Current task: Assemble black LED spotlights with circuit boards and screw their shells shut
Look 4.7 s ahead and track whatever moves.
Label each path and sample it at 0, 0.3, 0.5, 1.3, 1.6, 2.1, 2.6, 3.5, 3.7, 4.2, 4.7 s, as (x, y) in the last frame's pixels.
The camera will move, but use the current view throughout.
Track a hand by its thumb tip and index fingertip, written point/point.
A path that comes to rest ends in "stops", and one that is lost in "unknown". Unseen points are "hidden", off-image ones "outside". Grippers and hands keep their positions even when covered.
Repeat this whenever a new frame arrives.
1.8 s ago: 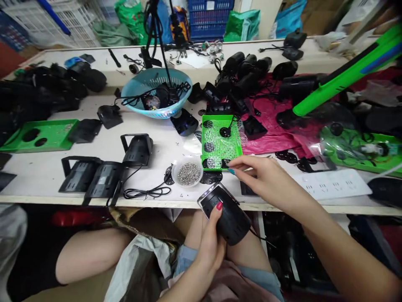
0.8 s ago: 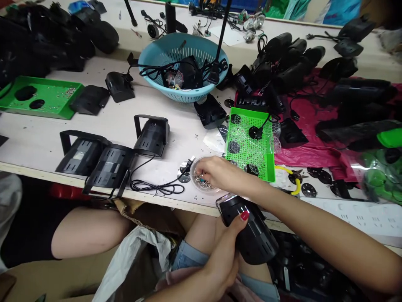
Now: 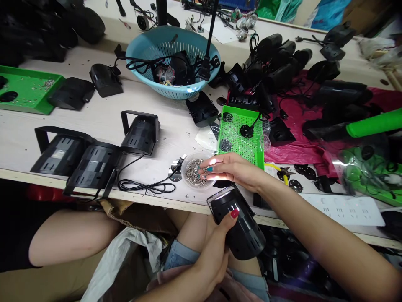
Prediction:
black LED spotlight: (237, 222) (237, 223) (237, 224) (232, 216) (233, 217) (231, 216) (236, 226) (234, 220) (234, 222) (235, 223) (238, 228)
left hand: (232, 210)/(224, 198) (231, 210)/(225, 200) (232, 210)/(226, 200) (228, 205)/(229, 198) (228, 205)/(230, 199) (227, 204)/(231, 199) (235, 212)/(228, 197) (233, 210)/(228, 198) (234, 211)/(232, 201) (236, 215)/(231, 203) (241, 222)/(235, 206)
right hand: (209, 171)/(201, 167) (203, 173)/(198, 169) (202, 175)/(196, 174) (267, 228)/(263, 228) (266, 227)/(263, 226) (270, 250)/(260, 235) (207, 174)/(199, 176) (219, 175)/(217, 169) (246, 189)/(244, 186) (245, 209)/(246, 206) (232, 184)/(233, 181)

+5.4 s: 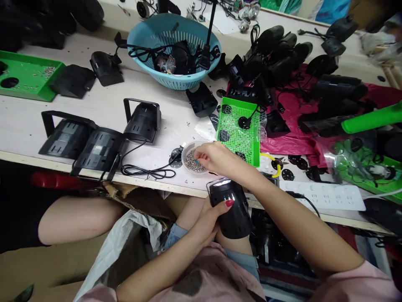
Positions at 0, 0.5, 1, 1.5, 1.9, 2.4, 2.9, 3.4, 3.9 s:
black LED spotlight: (231, 208) (233, 204) (246, 211) (274, 224) (282, 233) (271, 220) (257, 209) (247, 203) (246, 203)
green electric screwdriver: (373, 120) (373, 120) (373, 120) (373, 120) (373, 120) (373, 120) (373, 120) outside hidden
left hand: (233, 199)/(230, 192) (242, 197)/(235, 186) (261, 216)/(246, 185) (295, 241)/(262, 200) (309, 254)/(272, 207) (294, 232)/(259, 188) (264, 208)/(256, 198) (249, 196)/(251, 194) (249, 197)/(249, 192)
right hand: (202, 158)/(195, 162) (220, 170)/(217, 169) (259, 192)/(260, 192) (299, 230)/(310, 242) (307, 235)/(313, 243) (302, 257)/(300, 257) outside outside outside

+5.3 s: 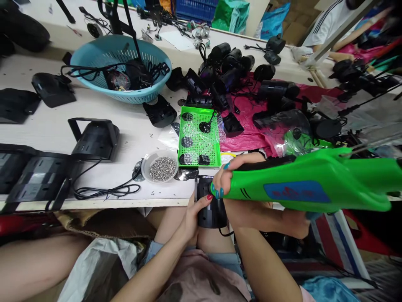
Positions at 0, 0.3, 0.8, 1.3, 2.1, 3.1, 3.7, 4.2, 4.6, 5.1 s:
black LED spotlight: (212, 203) (211, 202) (219, 214) (211, 214) (209, 213) (226, 222) (226, 226) (212, 231) (202, 214) (205, 218)
green electric screwdriver: hidden hidden hidden hidden hidden outside outside (392, 137) hidden hidden
left hand: (212, 196)/(213, 187) (216, 196)/(214, 181) (226, 209)/(226, 200) (210, 209)/(215, 199) (205, 208)/(208, 202) (226, 220)/(212, 183) (230, 217)/(215, 182) (191, 202)/(207, 199) (182, 191)/(210, 200) (195, 202)/(218, 199)

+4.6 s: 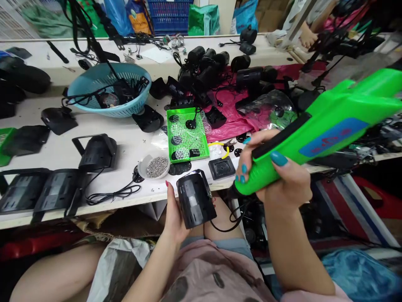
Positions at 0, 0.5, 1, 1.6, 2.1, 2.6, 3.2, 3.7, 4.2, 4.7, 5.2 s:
black LED spotlight: (195, 199) (196, 199) (198, 199) (200, 207) (195, 202) (210, 190) (210, 189) (211, 188) (208, 186) (202, 207) (211, 210)
green electric screwdriver: (317, 134) (323, 191) (314, 198) (319, 207) (328, 180) (294, 215) (282, 217) (279, 208) (316, 162) (281, 62) (281, 62)
left hand: (175, 182)/(202, 186) (184, 187)/(206, 182) (187, 185)/(208, 183) (192, 187)/(213, 189) (194, 200)/(193, 187) (220, 199)/(204, 171) (216, 198)/(204, 171) (217, 197)/(206, 172) (219, 197)/(200, 171) (195, 203)/(205, 200) (203, 207)/(210, 200)
right hand: (280, 153)/(255, 145) outside/(326, 177) (388, 197)/(315, 185) unknown

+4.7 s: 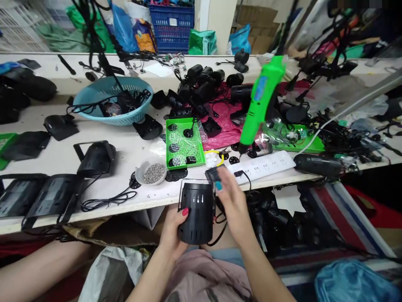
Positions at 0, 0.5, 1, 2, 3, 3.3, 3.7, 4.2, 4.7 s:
black LED spotlight: (196, 212) (205, 215) (194, 208) (203, 212) (207, 211) (216, 223) (213, 216) (202, 209) (212, 218)
yellow-handled pliers: (219, 156) (219, 156) (219, 152) (226, 216) (238, 249) (240, 261) (235, 266) (233, 250) (231, 267)
left hand: (189, 208)/(200, 205) (197, 212)/(205, 206) (188, 208)/(187, 194) (188, 200)/(202, 199) (220, 234)/(194, 191) (231, 238)/(208, 194) (221, 221)/(200, 192) (203, 208)/(189, 187) (210, 206)/(207, 203)
right hand: (217, 185)/(221, 168) (220, 182)/(209, 181) (224, 157)/(224, 153) (224, 226)/(219, 200) (248, 263)/(232, 237) (247, 279)/(233, 263) (243, 287)/(229, 259) (243, 277)/(231, 256) (238, 286)/(224, 248)

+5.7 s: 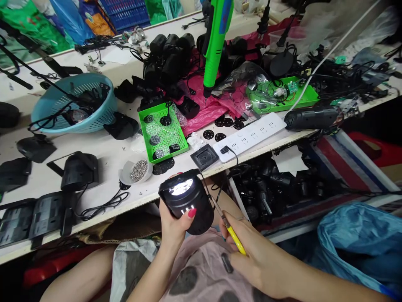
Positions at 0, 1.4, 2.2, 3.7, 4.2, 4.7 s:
left hand: (191, 206)/(177, 183) (197, 207)/(179, 182) (184, 193)/(185, 188) (192, 201)/(177, 183) (198, 204)/(183, 186) (190, 191)/(186, 185)

